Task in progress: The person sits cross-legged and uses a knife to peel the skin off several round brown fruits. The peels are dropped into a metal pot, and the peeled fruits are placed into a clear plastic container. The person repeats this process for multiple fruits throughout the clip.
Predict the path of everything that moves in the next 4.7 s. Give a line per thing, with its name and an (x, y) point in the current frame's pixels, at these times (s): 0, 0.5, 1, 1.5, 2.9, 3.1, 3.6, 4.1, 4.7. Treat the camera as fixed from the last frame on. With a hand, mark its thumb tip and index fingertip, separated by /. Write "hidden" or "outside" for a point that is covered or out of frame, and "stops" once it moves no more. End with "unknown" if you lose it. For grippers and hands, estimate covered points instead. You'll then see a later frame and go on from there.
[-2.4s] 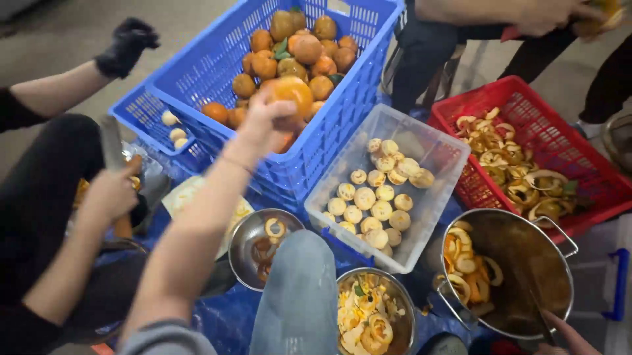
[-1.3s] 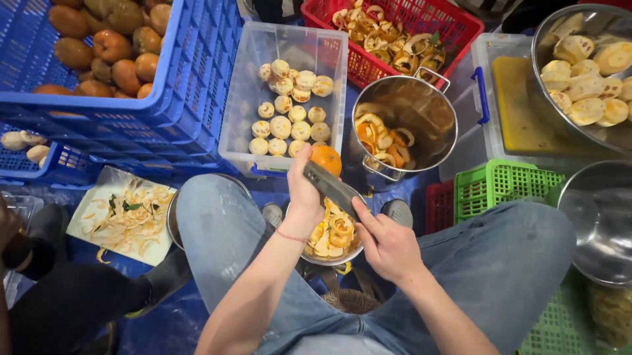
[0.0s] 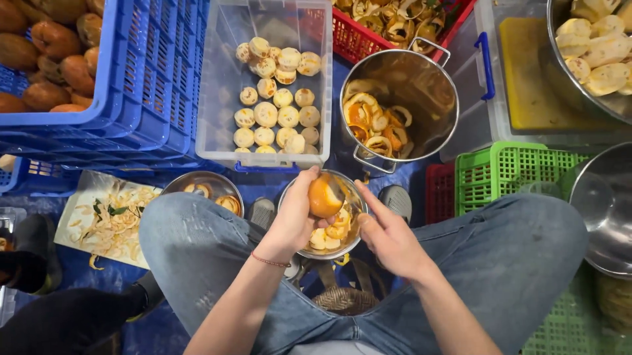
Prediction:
orange citrus fruit: (325, 196) (316, 191) (333, 201) (329, 187) (330, 194) (331, 202) (331, 217) (308, 183) (311, 182)
knife with red handle: (364, 194) (337, 194) (357, 199) (345, 199) (343, 200) (340, 208) (356, 207) (361, 207) (375, 174)
left hand: (319, 166)/(327, 180) (298, 172)/(308, 176) (324, 168)/(337, 182) (335, 191)/(334, 170) (320, 189)/(326, 174) (332, 203)/(336, 174) (336, 216)/(342, 197) (305, 179)/(307, 168) (306, 176)/(308, 163)
right hand: (365, 216)/(356, 185) (354, 224)/(356, 186) (366, 214)/(352, 183) (365, 230)/(366, 190) (358, 228)/(355, 185) (362, 238)/(357, 195) (377, 235)/(362, 196) (368, 222)/(356, 203) (382, 169)/(372, 175)

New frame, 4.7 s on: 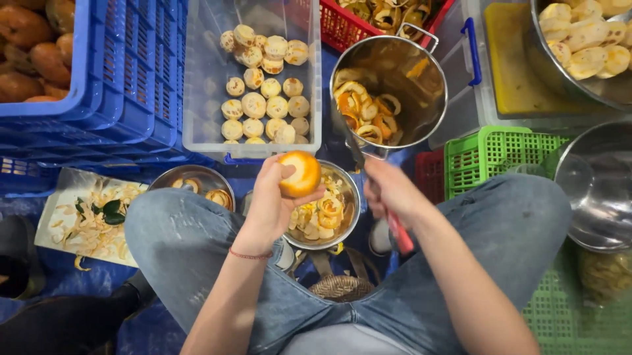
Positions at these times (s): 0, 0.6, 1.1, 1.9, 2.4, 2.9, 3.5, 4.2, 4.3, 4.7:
orange citrus fruit: (297, 175) (303, 171) (294, 177) (315, 212) (306, 185) (311, 199) (317, 219) (317, 194) stops
knife with red handle: (361, 165) (315, 186) (316, 203) (321, 200) (325, 193) (317, 200) (323, 209) (318, 194) (319, 200) (344, 184)
left hand: (292, 168)/(293, 155) (294, 169)/(299, 150) (296, 178)/(295, 153) (322, 203)/(330, 183) (299, 176)/(308, 167) (310, 193)/(319, 175) (326, 210)/(341, 200) (324, 189)/(327, 170) (320, 196)/(324, 170) (316, 189)/(322, 181)
right hand: (369, 159)/(358, 165) (343, 216)/(347, 167) (348, 229)/(343, 181) (353, 217)/(333, 182) (354, 220)/(346, 179) (354, 228)/(339, 189) (358, 224)/(336, 189) (351, 222)/(341, 178) (355, 230)/(345, 185) (369, 206)/(338, 210)

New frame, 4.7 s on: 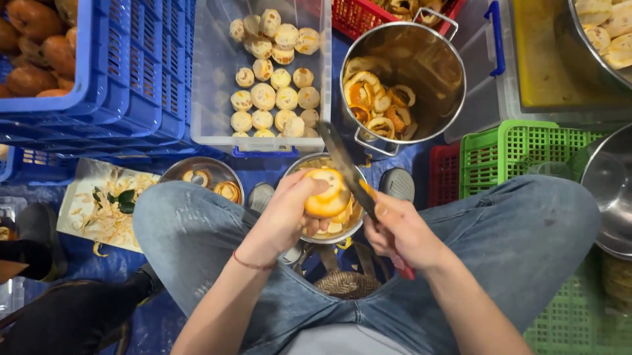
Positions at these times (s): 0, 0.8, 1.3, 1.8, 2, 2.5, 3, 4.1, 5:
orange citrus fruit: (325, 193) (319, 188) (313, 174) (318, 171) (319, 174) (323, 181) (328, 203) (328, 197) (325, 211)
knife with red handle: (354, 179) (356, 168) (362, 151) (320, 192) (324, 197) (330, 195) (331, 198) (329, 194) (332, 205)
long strip of orange peel: hidden hidden hidden hidden hidden (339, 180) (350, 200) (348, 205) (354, 223)
left hand: (324, 184)/(331, 176) (314, 181)/(324, 174) (306, 170)/(313, 149) (310, 169)/(308, 149) (316, 175)/(311, 152) (317, 180)/(315, 158) (326, 205)/(331, 171) (321, 201)/(330, 168) (324, 210)/(339, 185)
right hand: (379, 203)/(346, 206) (377, 196)/(353, 182) (384, 180)/(370, 160) (351, 220)/(355, 171) (352, 224)/(354, 174) (362, 223)/(355, 176) (368, 225)/(347, 179) (363, 224)/(351, 183) (371, 233)/(350, 189)

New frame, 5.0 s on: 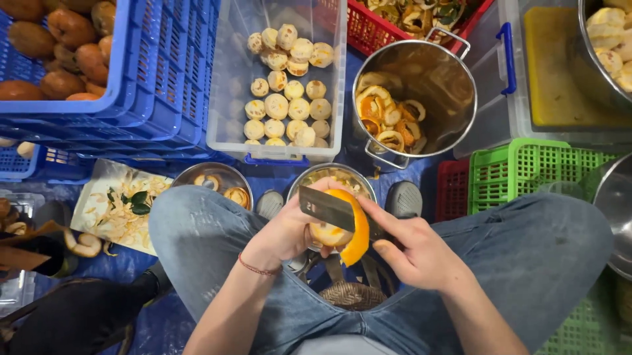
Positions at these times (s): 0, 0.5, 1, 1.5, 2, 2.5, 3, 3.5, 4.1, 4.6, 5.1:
orange citrus fruit: (332, 219) (336, 217) (323, 205) (333, 213) (330, 208) (327, 205) (337, 212) (320, 171) (303, 165) (311, 168) (322, 173)
knife with red handle: (339, 214) (344, 202) (342, 211) (359, 194) (339, 200) (351, 211) (361, 221) (409, 155) (388, 239) (356, 231) (359, 230)
long strip of orange peel: (359, 233) (366, 235) (347, 230) (382, 242) (360, 237) (372, 238) (388, 257) hidden hidden hidden hidden
left hand: (331, 218)/(346, 194) (334, 207)/(337, 193) (320, 192)/(333, 178) (327, 209)/(344, 188) (322, 216)/(338, 187) (320, 205)/(338, 186) (332, 214)/(349, 194) (309, 172)/(315, 153) (288, 162)/(298, 149) (300, 163)/(305, 154) (313, 169)/(317, 156)
right hand: (376, 243)/(357, 199) (378, 232)/(360, 194) (380, 239)/(367, 196) (394, 231)/(365, 202) (373, 233)/(361, 190) (383, 245)/(374, 196) (391, 248)/(373, 199) (417, 176)/(398, 154) (379, 224)/(376, 215) (354, 237)/(351, 236) (355, 232)/(349, 228)

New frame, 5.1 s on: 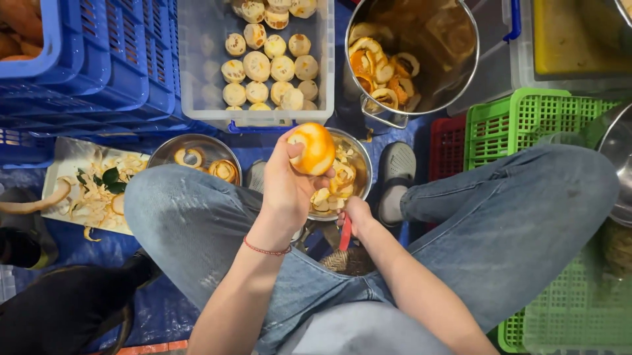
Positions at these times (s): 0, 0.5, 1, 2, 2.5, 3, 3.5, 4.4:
orange citrus fruit: (310, 149) (311, 150) (308, 150) (308, 153) (298, 150) (297, 146) (277, 142) (283, 150)
knife with red handle: (350, 201) (347, 205) (350, 202) (350, 184) (340, 180) (342, 171) (429, 102) (297, 181)
left hand: (300, 146)/(303, 129) (300, 147)/(303, 130) (298, 144)/(302, 130) (299, 147)/(301, 132) (290, 146)/(294, 132) (289, 142)/(291, 130) (262, 139)/(267, 120) (261, 129)/(287, 136)
right hand: (346, 204)/(340, 201) (342, 206)/(337, 202) (354, 195)/(361, 195) (338, 186)/(359, 182) (338, 182)/(338, 172) (337, 182)/(342, 176) (419, 144)/(413, 153) (324, 207)/(311, 181)

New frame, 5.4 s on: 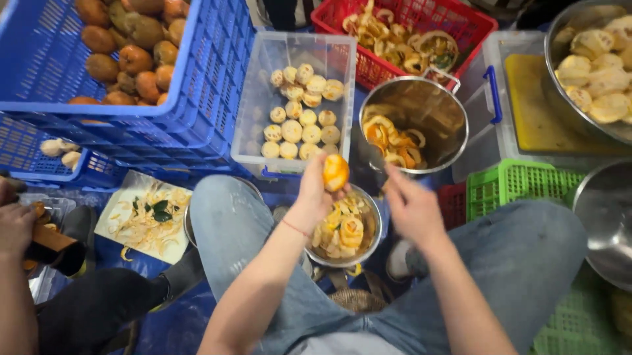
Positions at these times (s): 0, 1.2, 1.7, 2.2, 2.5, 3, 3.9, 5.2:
orange citrus fruit: (335, 173) (333, 172) (337, 187) (350, 213) (351, 216) (350, 218) (350, 215) (353, 210)
knife with red handle: (375, 161) (418, 144) (401, 154) (370, 194) (360, 204) (356, 206) (357, 205) (377, 195)
left hand: (325, 151)/(336, 164) (323, 151)/(331, 165) (329, 164)/(336, 178) (341, 194)/(355, 203) (342, 199)/(358, 199) (340, 198)/(356, 201) (340, 197)/(352, 198) (345, 195)/(353, 200)
right hand: (388, 188)/(386, 164) (423, 168)/(425, 151) (412, 185)/(409, 165) (388, 224)/(383, 200) (379, 230)/(373, 207) (376, 233)/(371, 209) (377, 230)/(370, 206) (387, 222)/(383, 200)

